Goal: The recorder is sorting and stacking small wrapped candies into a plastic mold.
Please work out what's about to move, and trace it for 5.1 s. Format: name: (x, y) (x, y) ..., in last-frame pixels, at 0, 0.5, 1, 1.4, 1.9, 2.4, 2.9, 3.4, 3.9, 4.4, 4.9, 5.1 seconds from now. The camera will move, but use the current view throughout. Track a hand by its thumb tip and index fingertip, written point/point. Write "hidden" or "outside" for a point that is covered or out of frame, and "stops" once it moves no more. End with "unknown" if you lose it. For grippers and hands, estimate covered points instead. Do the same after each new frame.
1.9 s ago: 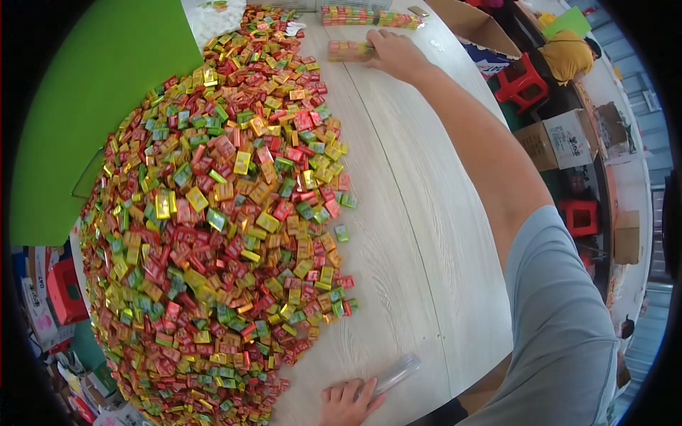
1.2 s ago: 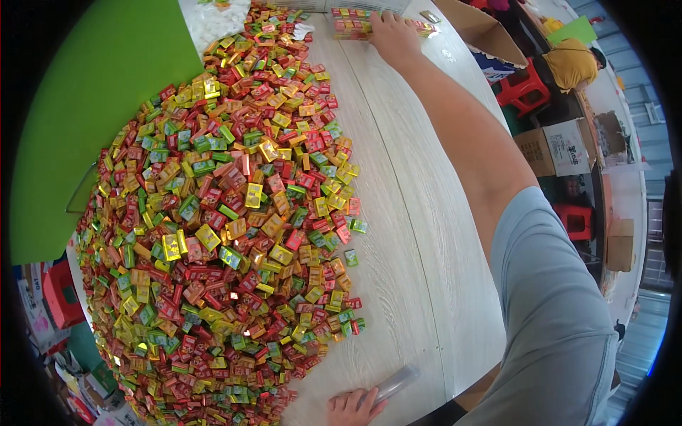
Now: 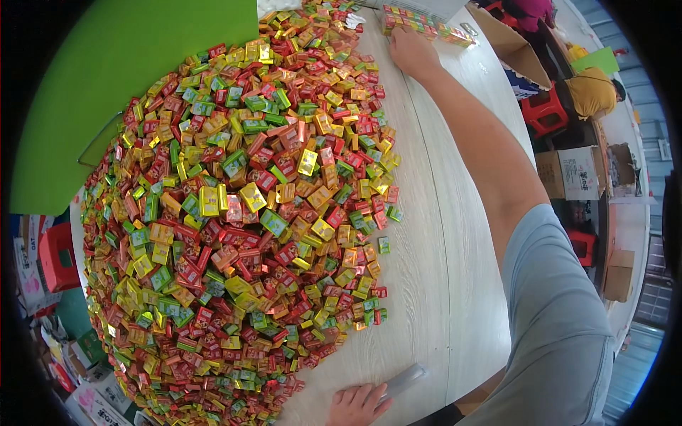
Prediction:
clear plastic mold: (399, 382) (404, 378) (396, 403) (383, 415) stops
row of mostly green and red candies: hidden hidden hidden hidden (382, 292) (360, 356) (353, 371) (342, 383) stops
left hand: (389, 399)/(382, 383) (388, 396)/(384, 379) (381, 379)/(373, 363) (356, 324)/(354, 311) (357, 329)/(366, 316) (334, 380)/(337, 374) (320, 388)/(328, 381) (329, 388)/(326, 386) (335, 389)/(331, 383) stops
right hand: (396, 41)/(396, 38) (422, 97)/(421, 92) (392, 279)/(387, 260) (377, 292)/(370, 282) (388, 294)/(382, 291) (369, 359)/(363, 355) (362, 375)/(357, 370) (358, 386)/(352, 381) (383, 270)/(378, 247) (382, 286)/(382, 265) (377, 265)/(376, 250) (385, 326)/(393, 312)

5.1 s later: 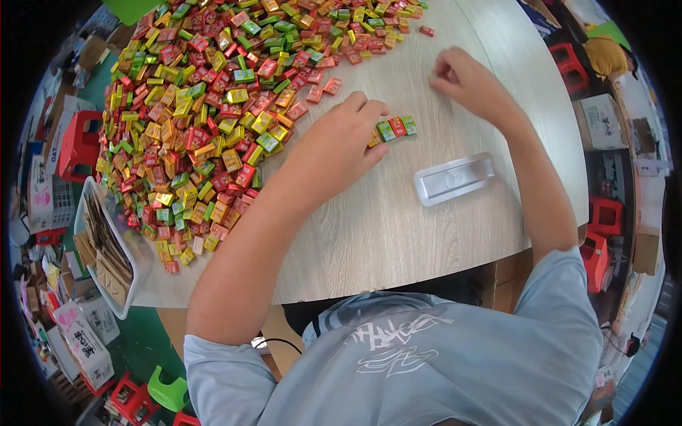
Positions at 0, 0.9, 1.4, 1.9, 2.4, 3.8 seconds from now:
row of mostly green and red candies: (392, 129) (407, 127) (402, 128) (402, 131) (406, 130) (409, 136)
orange wrapped candy: hidden hidden (392, 38) (433, 86) hidden hidden
left hand: (380, 148)/(380, 115) (381, 147)/(379, 121) (381, 148)/(376, 125) (381, 148)/(376, 123) (376, 149)/(374, 122) (359, 153)/(359, 109)
right hand: (433, 75)/(438, 66) (422, 136)/(410, 115) (401, 50)/(390, 31) (441, 88)/(438, 81) (410, 45)/(397, 30) (436, 114)/(432, 104)

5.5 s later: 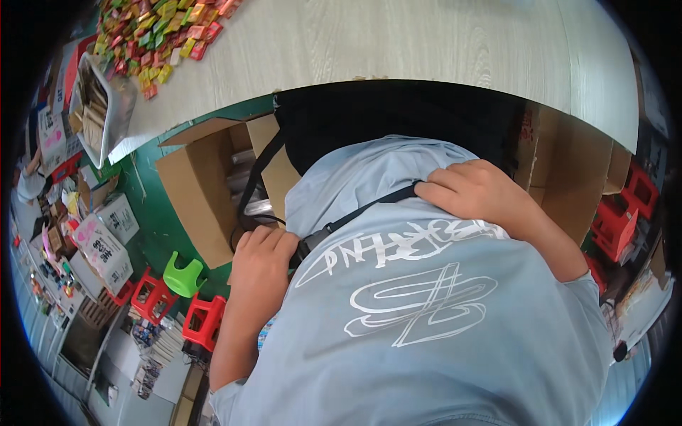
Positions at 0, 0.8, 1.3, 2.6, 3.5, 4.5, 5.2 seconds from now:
left hand: (296, 260)/(291, 244) (344, 214)/(354, 191) (323, 215)/(332, 199) outside outside outside outside
right hand: (444, 198)/(426, 188) (483, 204)/(483, 195) (454, 197)/(441, 186) outside outside outside outside

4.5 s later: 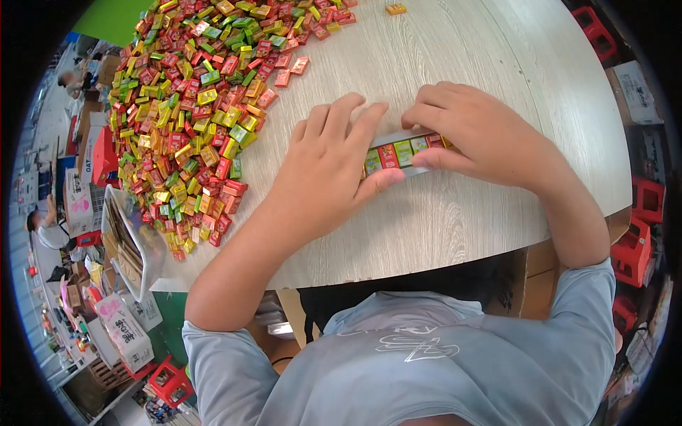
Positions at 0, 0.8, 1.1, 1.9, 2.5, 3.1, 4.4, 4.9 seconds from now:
row of mostly green and red candies: (404, 152) (405, 151) (395, 154) (412, 153) (403, 161) (464, 54) (491, 27) (491, 27)
orange wrapped candy: (395, 9) (395, 9) (395, 9) (395, 9) (395, 9) (395, 9) (361, 59) (361, 54)
left hand: (392, 172)/(378, 110) (353, 161)/(371, 112) (359, 162)/(371, 117) (371, 171)/(374, 125) (370, 192)/(375, 141) (381, 183)/(375, 91) (336, 99)/(311, 64) (310, 98)/(311, 84)
right hand: (423, 158)/(416, 122) (414, 158)/(409, 126) (411, 177)/(391, 160) (425, 181)/(404, 139) (414, 174)/(410, 153) (473, 82)/(466, 68) (372, 67)/(355, 56) (370, 65)/(343, 48)

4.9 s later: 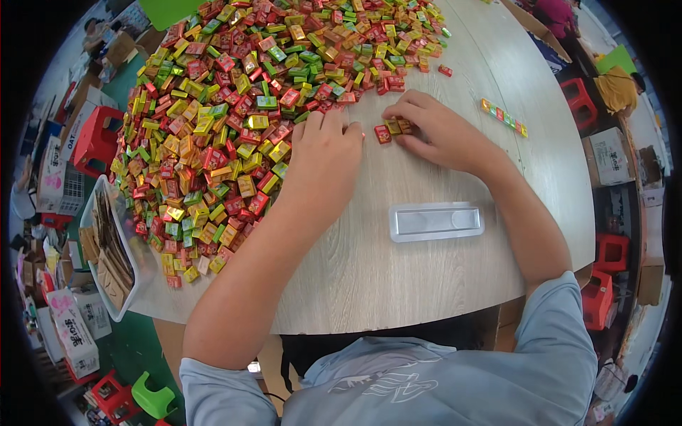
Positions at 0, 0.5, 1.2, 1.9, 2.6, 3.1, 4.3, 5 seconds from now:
row of mostly red and yellow candies: (393, 129) (384, 144) (387, 160) (384, 155) (383, 155) (378, 156) (387, 157) (390, 157)
orange wrapped candy: (405, 126) (399, 145) (405, 155) (405, 155) (405, 155) (395, 156) stops
pair of red wrapped candies: hidden hidden hidden hidden hidden hidden (416, 111) (427, 136)
left hand: (345, 153)/(349, 139) (368, 163)/(356, 147) (369, 179)/(356, 158) (364, 177)/(358, 148) (364, 174)/(359, 148) (366, 172)/(362, 151) (374, 179)/(366, 153) (377, 179)/(370, 151)
right hand: (403, 135)/(385, 114) (386, 156)/(375, 134) (337, 97)/(342, 80) (380, 97)/(388, 92) (413, 150)/(412, 145) (409, 150)/(405, 140) (429, 126)/(424, 102) (429, 145)/(422, 132)

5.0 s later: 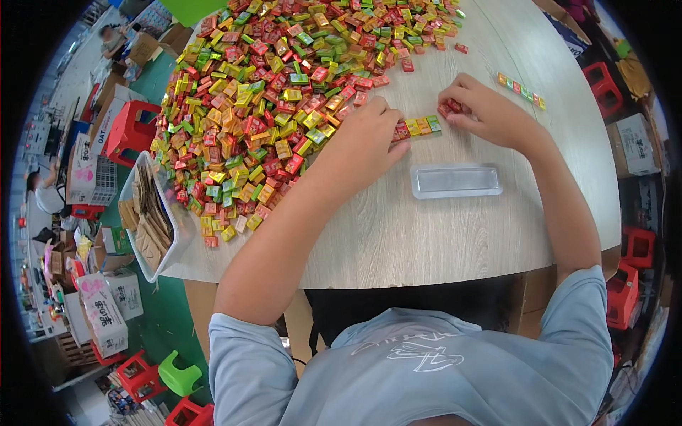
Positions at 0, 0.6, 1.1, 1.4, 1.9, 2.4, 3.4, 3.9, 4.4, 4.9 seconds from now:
row of mostly red and yellow candies: (416, 127) (423, 124) (427, 126) (435, 123) (442, 113) (428, 122) (416, 125) (453, 165) (456, 168) (455, 172)
orange wrapped candy: (423, 126) (422, 124) (424, 127) hidden hidden hidden (415, 126) (451, 166) (459, 171) (458, 174)
pair of red wrapped candies: (450, 108) (449, 120) (452, 124) hidden hidden hidden (438, 121) (476, 163) (480, 172) (482, 175)
left hand: (404, 147)/(397, 122) (402, 143)/(398, 125) (408, 141)/(407, 119) (410, 140)/(406, 133) (430, 131)/(421, 116) (414, 136)/(407, 129) (408, 137)/(403, 116) (441, 177)/(437, 154) (423, 217)/(431, 169) (422, 215)/(428, 168)
right hand: (452, 116)/(445, 105) (452, 135)/(438, 114) (455, 135)/(448, 121) (455, 129)/(452, 117) (462, 118)/(454, 107) (442, 131)/(440, 115) (433, 136)/(434, 123) (471, 176)/(473, 158) (481, 203)/(482, 165) (481, 207)/(489, 161)

